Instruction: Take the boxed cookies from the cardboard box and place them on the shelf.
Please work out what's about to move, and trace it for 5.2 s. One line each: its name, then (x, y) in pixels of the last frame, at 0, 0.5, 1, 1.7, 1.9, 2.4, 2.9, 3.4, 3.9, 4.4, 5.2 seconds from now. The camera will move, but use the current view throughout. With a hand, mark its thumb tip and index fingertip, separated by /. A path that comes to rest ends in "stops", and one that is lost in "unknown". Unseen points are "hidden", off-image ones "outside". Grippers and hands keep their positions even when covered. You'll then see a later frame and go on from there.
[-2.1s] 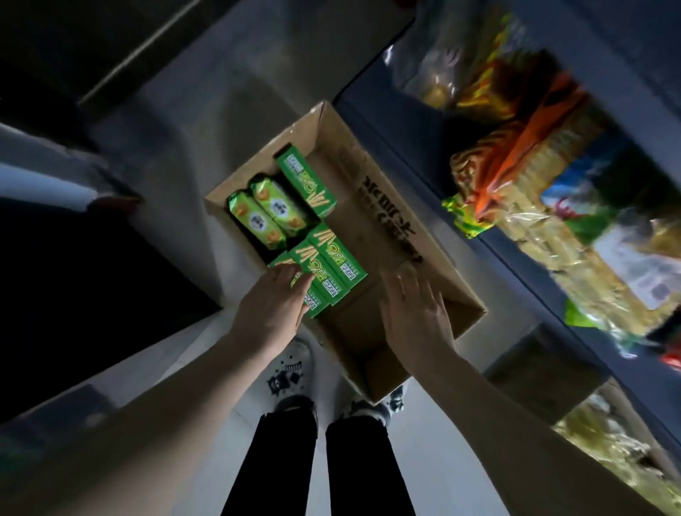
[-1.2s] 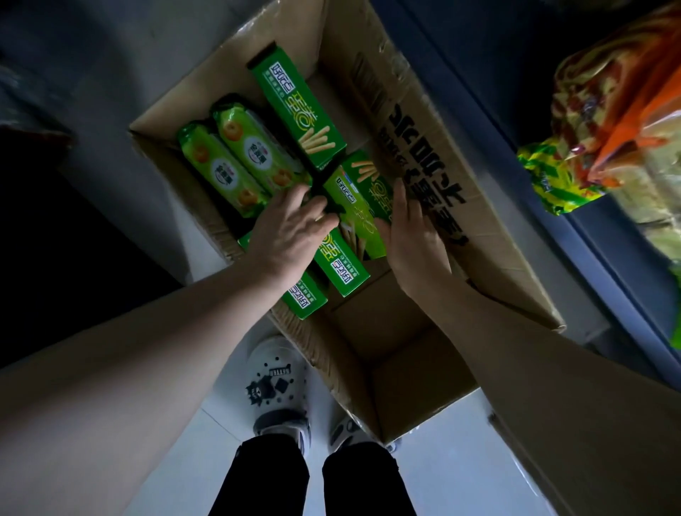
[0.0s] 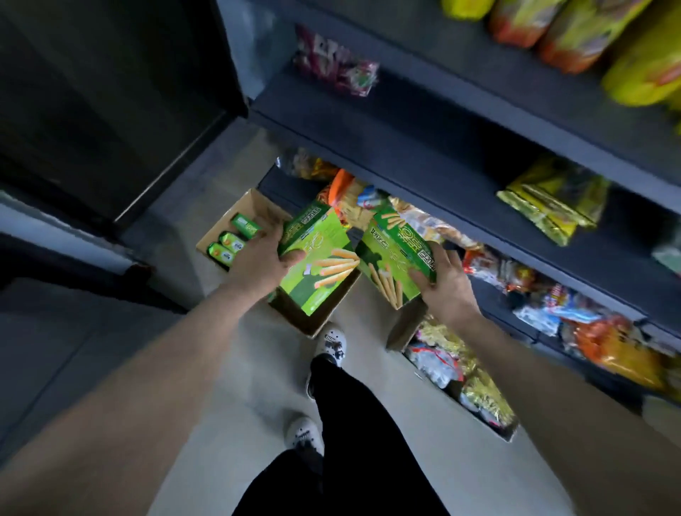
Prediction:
green wafer roll box: (396, 255) outside hidden hidden hidden hidden hidden hidden hidden hidden hidden
green wafer roll box: (317, 259) outside hidden hidden hidden hidden hidden hidden hidden hidden hidden
left hand: (303, 249)/(282, 223) outside unknown
right hand: (412, 268)/(429, 241) outside unknown

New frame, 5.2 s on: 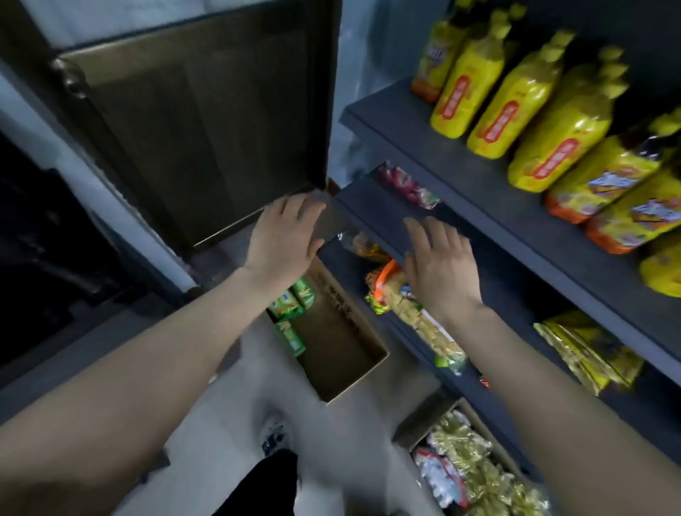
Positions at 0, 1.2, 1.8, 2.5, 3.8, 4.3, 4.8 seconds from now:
green wafer roll box: (289, 338) (289, 338) (302, 331) (313, 309) outside hidden hidden
green wafer roll box: (303, 291) (303, 291) (328, 316) (352, 313) outside hidden hidden
left hand: (316, 241)/(314, 205) (293, 342)/(294, 318) (296, 338)/(302, 318) (306, 313)/(291, 307) outside unknown
right hand: (415, 252)/(416, 221) (299, 293)/(295, 284) (334, 327)/(338, 310) (358, 322)/(371, 311) outside unknown

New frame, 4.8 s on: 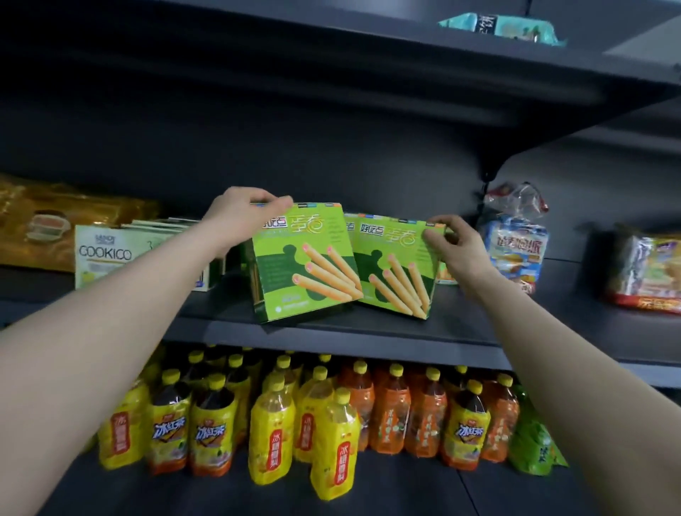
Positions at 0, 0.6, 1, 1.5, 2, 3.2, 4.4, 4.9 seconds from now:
green wafer roll box: (304, 261) (278, 253) (276, 248) (272, 248) (278, 248) hidden hidden hidden
green wafer roll box: (392, 266) (362, 247) (358, 248) (359, 247) (359, 247) hidden hidden hidden
left hand: (293, 195)/(287, 206) (278, 227)/(288, 202) (274, 256)/(283, 195) (279, 259)/(280, 195) (279, 251)/(279, 202) outside outside outside
right hand: (424, 232)/(427, 224) (369, 221)/(356, 203) (346, 216)/(347, 200) (349, 247)/(356, 214) (353, 241)/(359, 213) outside outside outside

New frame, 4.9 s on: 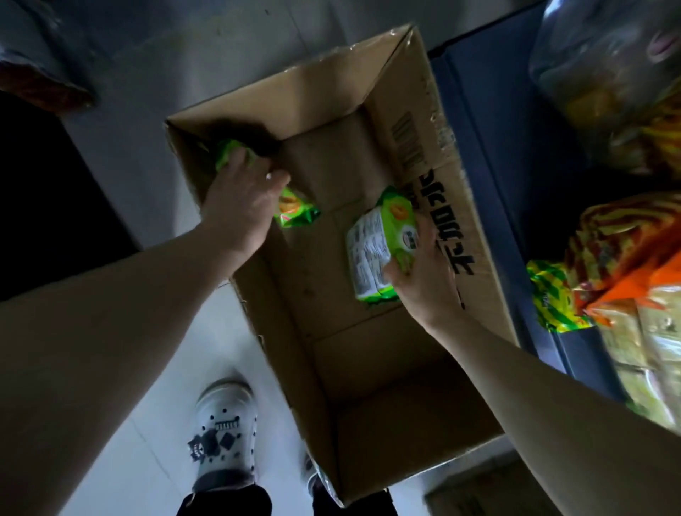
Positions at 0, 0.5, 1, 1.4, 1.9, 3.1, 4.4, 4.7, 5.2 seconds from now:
green ring cookie packet: (383, 247) (378, 264) (394, 320) (578, 400) hidden hidden hidden hidden hidden
green ring cookie packet: (271, 188) (318, 214) (300, 246) (266, 298) hidden hidden hidden hidden hidden
left hand: (267, 194)/(272, 176) (306, 192)/(281, 180) (287, 221)/(247, 208) (204, 252)/(141, 227) unknown
right hand: (387, 261)/(408, 217) (410, 313)/(367, 260) (436, 294)/(430, 297) (651, 402)/outside unknown

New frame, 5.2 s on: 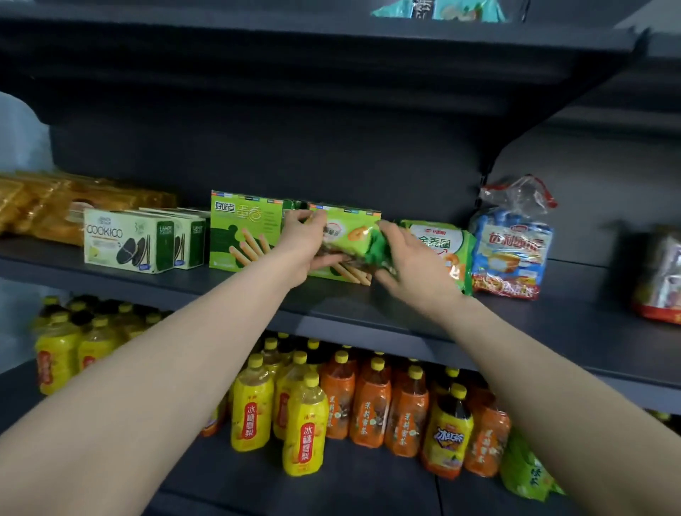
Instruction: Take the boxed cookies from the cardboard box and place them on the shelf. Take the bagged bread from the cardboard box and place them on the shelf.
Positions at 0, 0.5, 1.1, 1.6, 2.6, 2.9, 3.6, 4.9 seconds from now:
green ring cookie packet: (349, 235) (406, 245) (434, 264) (432, 263) hidden hidden hidden hidden
left hand: (322, 209)/(313, 214) (328, 229)/(329, 211) (410, 287)/(397, 258) (406, 284)/(401, 261) (253, 415)/(264, 373) outside/(230, 490) outside outside
right hand: (370, 271)/(376, 227) (431, 240)/(445, 216) (452, 255)/(467, 235) (444, 248)/(451, 230) (346, 421)/(362, 381) outside outside outside

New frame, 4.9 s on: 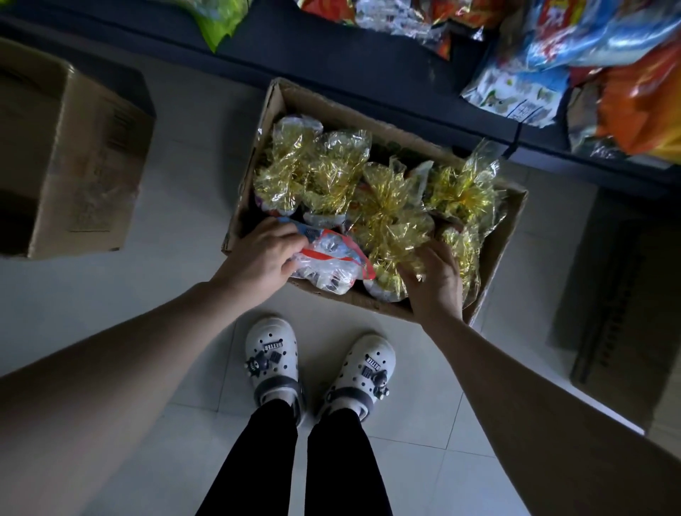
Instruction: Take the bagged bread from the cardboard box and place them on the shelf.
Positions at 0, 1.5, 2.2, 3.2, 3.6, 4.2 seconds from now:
red, white and blue bread bag: (325, 260) (313, 216) hidden hidden hidden hidden
left hand: (291, 253)/(297, 252) (295, 197)/(275, 170) unknown
right hand: (399, 271)/(409, 254) (393, 253)/(398, 201) unknown

